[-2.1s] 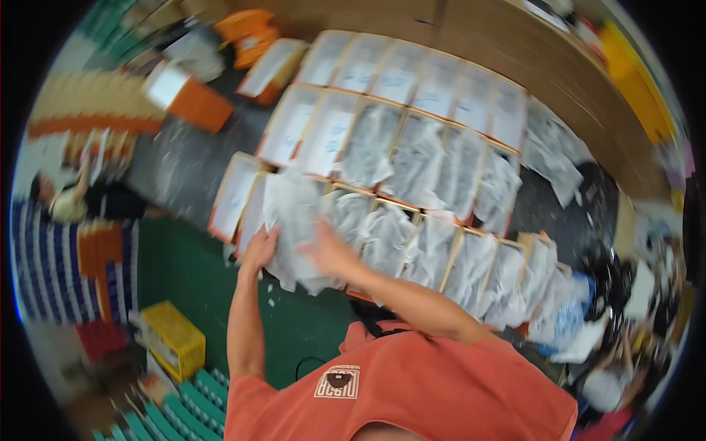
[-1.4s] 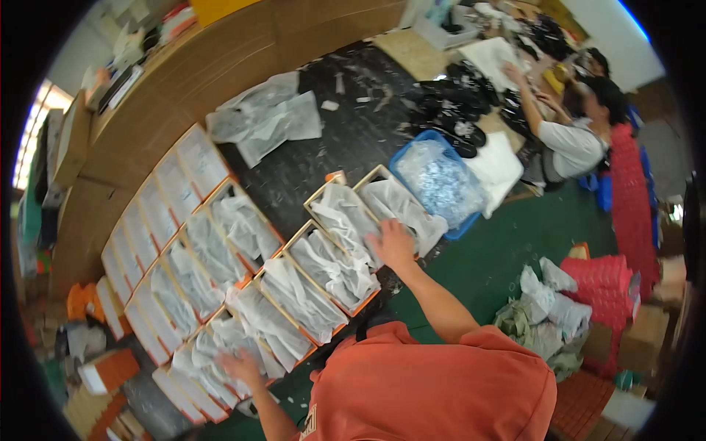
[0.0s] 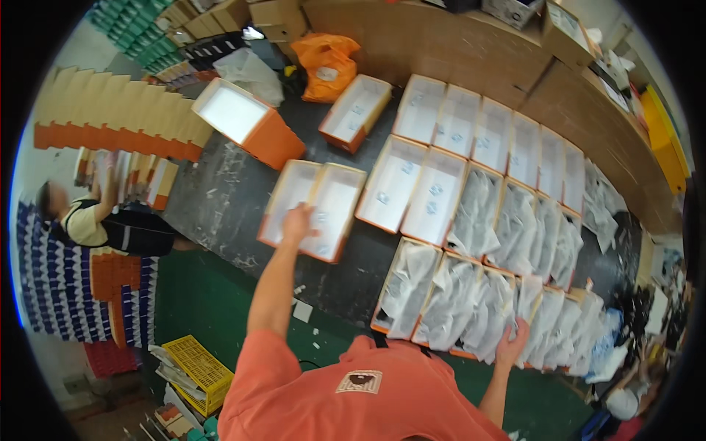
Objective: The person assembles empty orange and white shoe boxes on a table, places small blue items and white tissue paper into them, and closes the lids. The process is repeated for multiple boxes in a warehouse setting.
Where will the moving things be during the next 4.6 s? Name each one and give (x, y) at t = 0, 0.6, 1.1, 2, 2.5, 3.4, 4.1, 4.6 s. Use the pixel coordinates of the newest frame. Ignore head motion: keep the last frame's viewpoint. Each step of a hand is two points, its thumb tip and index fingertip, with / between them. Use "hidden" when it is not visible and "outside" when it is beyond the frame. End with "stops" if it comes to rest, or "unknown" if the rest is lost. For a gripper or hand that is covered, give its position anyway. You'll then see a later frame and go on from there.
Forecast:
empty orange shoe box: (290, 202) (315, 186) stops
empty orange shoe box with dot: (333, 212) (354, 200) stops
shoe box packed with tissue 1: (406, 289) (406, 289) (409, 288) (389, 299) (386, 309) (376, 294) stops
shoe box packed with tissue 2: (448, 302) (448, 302) (448, 302) (448, 302) (448, 302) (433, 307) (423, 321) (422, 322)
bunch of nested box lids: hidden (290, 114) (447, 338) (390, 298) (386, 307) (420, 348) (422, 319) (421, 320)
left hand: (313, 208)/(307, 208) (307, 165)/(306, 157) (388, 300)/(388, 272) (401, 251)/(397, 249) (408, 251)/(400, 249) (437, 274)/(452, 257) (444, 268)/(433, 267) (443, 269)/(433, 267)
right hand: (512, 331)/(519, 321) (469, 322)/(466, 307) (408, 358)/(445, 356) (355, 318)/(393, 308) (352, 327)/(388, 314) (389, 365)/(425, 356) (395, 327)/(434, 311) (394, 328)/(435, 312)

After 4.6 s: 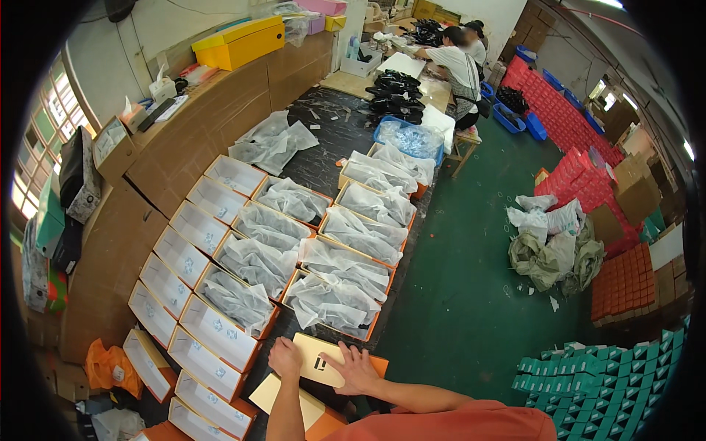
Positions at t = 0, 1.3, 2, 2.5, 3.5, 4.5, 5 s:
shoe box packed with tissue 2: (333, 364) (294, 371) (289, 375) (289, 375) (289, 375) hidden hidden
shoe box packed with tissue 3: (332, 305) (332, 305) (324, 309) (340, 328) (320, 344) stops
shoe box packed with tissue 4: (346, 268) (346, 268) (346, 268) (346, 268) (340, 280) (365, 299) (349, 293)
bunch of nested box lids: hidden outside (393, 275) (372, 342) (400, 269) (360, 305) (344, 295)
left hand: (284, 338)/(284, 345) outside (328, 328)/(310, 326) (307, 326)/(292, 310) (346, 298)/(319, 299) (308, 284)/(306, 296) (307, 280)/(302, 281)
right hand: (340, 389)/(321, 354) (304, 388)/(293, 356) (406, 307)/(404, 283) (402, 368)/(394, 338) (399, 309)/(411, 265) (368, 326)/(359, 290) (365, 326)/(349, 286)

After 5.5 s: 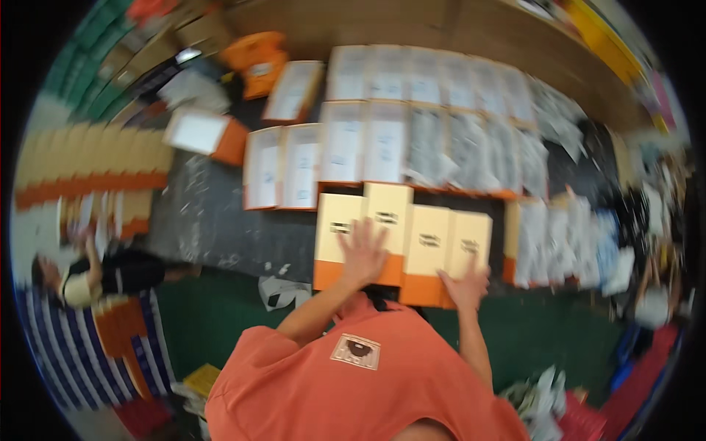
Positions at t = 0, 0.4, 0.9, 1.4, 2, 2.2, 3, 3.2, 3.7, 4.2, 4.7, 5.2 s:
shoe box packed with tissue 4: (468, 256) (475, 254) (473, 249) (478, 250) (478, 250) (478, 250) (478, 250) (478, 250) (473, 256) (483, 258) (332, 233) (335, 228)
shoe box packed with tissue 5: (526, 243) (526, 243) (526, 243) (526, 243) (519, 264) (519, 265) (512, 259) (512, 259) (512, 259) (518, 263) (384, 240) (386, 232)
shoe box packed with tissue 6: (561, 246) (561, 246) (561, 246) (561, 246) (561, 246) (561, 246) (539, 270) (539, 271) (533, 262) (544, 266) (432, 249) (436, 242)
bunch of nested box lids: hidden hidden (238, 111) (561, 286) (508, 277) (509, 267) (527, 297) (533, 272) hidden hidden hidden hidden
left hand: (386, 253)/(383, 228) (275, 159)/(256, 143) (242, 127)/(242, 127) (522, 305)/(532, 287) (512, 224)/(501, 220) (505, 227)/(497, 226) (535, 240)/(527, 236) (536, 227)/(523, 232) (480, 257)/(472, 235) (481, 269)/(455, 246) (320, 225)/(307, 210) (235, 122)/(229, 114)
right hand: (444, 276)/(480, 255) (461, 267)/(489, 248) (472, 264)/(479, 245) (557, 323)/(549, 295) (491, 318)/(516, 301) (496, 294)/(522, 271) (512, 320)/(537, 302) (517, 287)/(540, 264) (522, 270)/(543, 249) (542, 270)/(542, 261) (456, 260)/(460, 247) (503, 265)/(505, 257)

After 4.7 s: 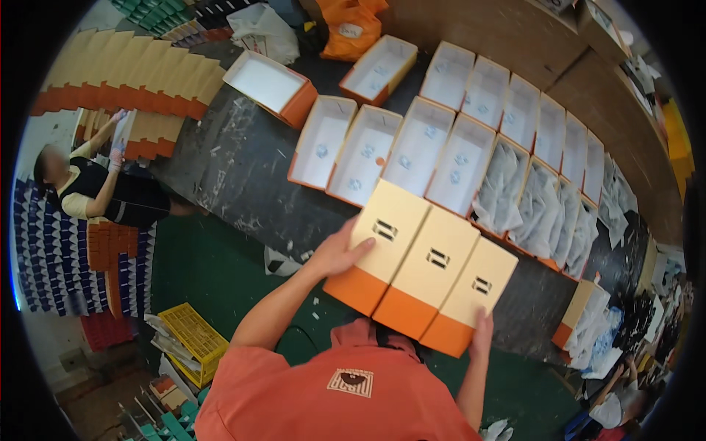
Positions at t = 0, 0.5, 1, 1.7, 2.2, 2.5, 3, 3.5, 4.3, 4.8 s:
shoe box packed with tissue 9: (564, 226) (564, 226) (564, 226) (552, 296) (537, 313) (535, 311) (503, 305) stops
shoe box packed with tissue 10: (581, 238) (581, 238) (581, 238) (581, 238) (581, 238) (581, 238) (583, 244) (560, 318) (539, 313) (532, 314)
bunch of nested box lids: hidden (285, 69) (577, 329) (530, 339) (538, 314) (541, 312) (540, 335) (551, 320) hidden hidden
bunch of nested box lids: hidden hidden hidden hidden hidden hidden hidden hidden (343, 103) (275, 90)
left hand: (367, 232)/(356, 209) (303, 83)/(298, 71) (531, 362)/(546, 361) (536, 300)/(539, 290) (549, 275)/(535, 272) (547, 277)/(534, 273) (562, 286)/(565, 279) (572, 276)/(563, 272) (442, 181)/(436, 153) (293, 105)/(287, 97)
right hand: (485, 309)/(491, 295) (526, 330)/(529, 321) (562, 366)/(559, 334) (507, 370)/(537, 358) (523, 334)/(550, 319) (524, 335)/(552, 321) (522, 361)/(552, 344) (530, 338)/(557, 329) (515, 321)/(547, 309) (541, 323)/(561, 320)

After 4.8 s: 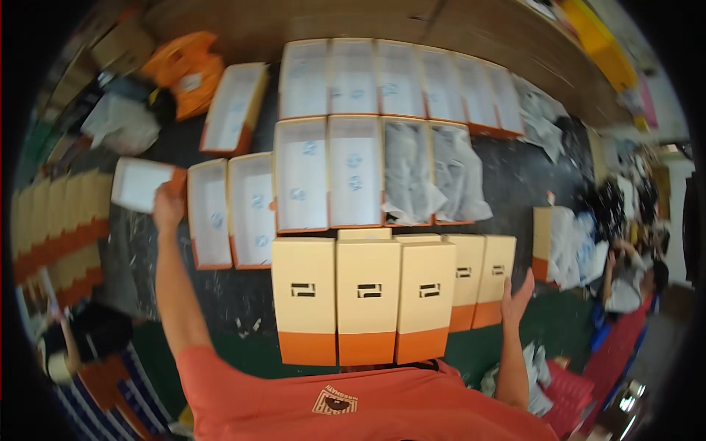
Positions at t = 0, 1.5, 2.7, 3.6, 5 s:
shoe box packed with tissue 7: (554, 245) (532, 269) (518, 262) (490, 270) (292, 315)
shoe box packed with tissue 8: (572, 261) (572, 261) (557, 268) (516, 263) (367, 319)
bunch of nested box lids: (148, 185) (549, 295) (576, 266) (557, 263) hidden
left hand: (172, 189)/(164, 183) (538, 235)/(529, 225) (555, 232)/(547, 232) (483, 275)/(460, 265) (180, 184)/(174, 206)
right hand: (509, 280)/(529, 268) (516, 327)/(538, 308) (541, 291)/(559, 267) (540, 260)/(544, 248) (510, 319)/(500, 308)

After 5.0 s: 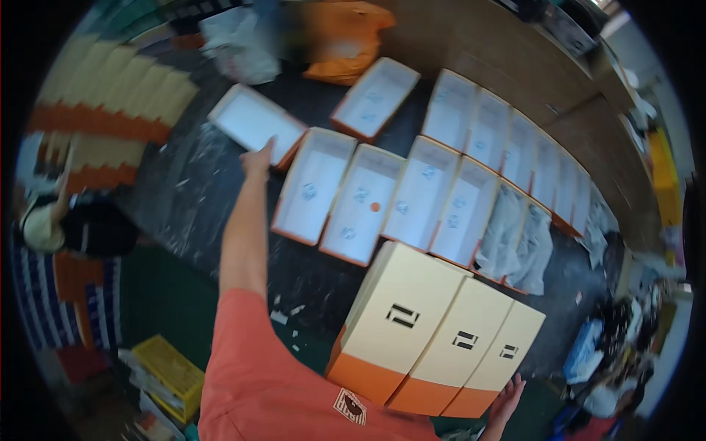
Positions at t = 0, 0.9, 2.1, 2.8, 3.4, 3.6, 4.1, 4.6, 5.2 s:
shoe box packed with tissue 11: (532, 247) (532, 247) (556, 321) (551, 317) (538, 327) (533, 330) stops
shoe box packed with tissue 12: (501, 230) (501, 230) (501, 230) (501, 230) (508, 221) (501, 228) (571, 309) (572, 320) (568, 321)
bunch of nested box lids: (258, 125) (613, 304) (575, 342) (554, 343) (564, 330) (580, 352) (572, 352) (569, 338) (570, 322)
left hand: (271, 139)/(249, 157) (583, 329)/(589, 302) (540, 341)/(540, 333) (558, 278)/(547, 275) (506, 245)/(500, 234) (503, 241)/(493, 235) (565, 316)/(560, 312) (573, 283)/(563, 282) (498, 335)/(501, 317)
right hand: (526, 380)/(517, 370) (579, 332)/(591, 307) (565, 373)/(564, 365) (524, 369)/(546, 352) (529, 358)/(555, 337) (547, 367)/(570, 352) (559, 363)/(557, 345) (537, 356)/(560, 340) (545, 327)/(565, 307)

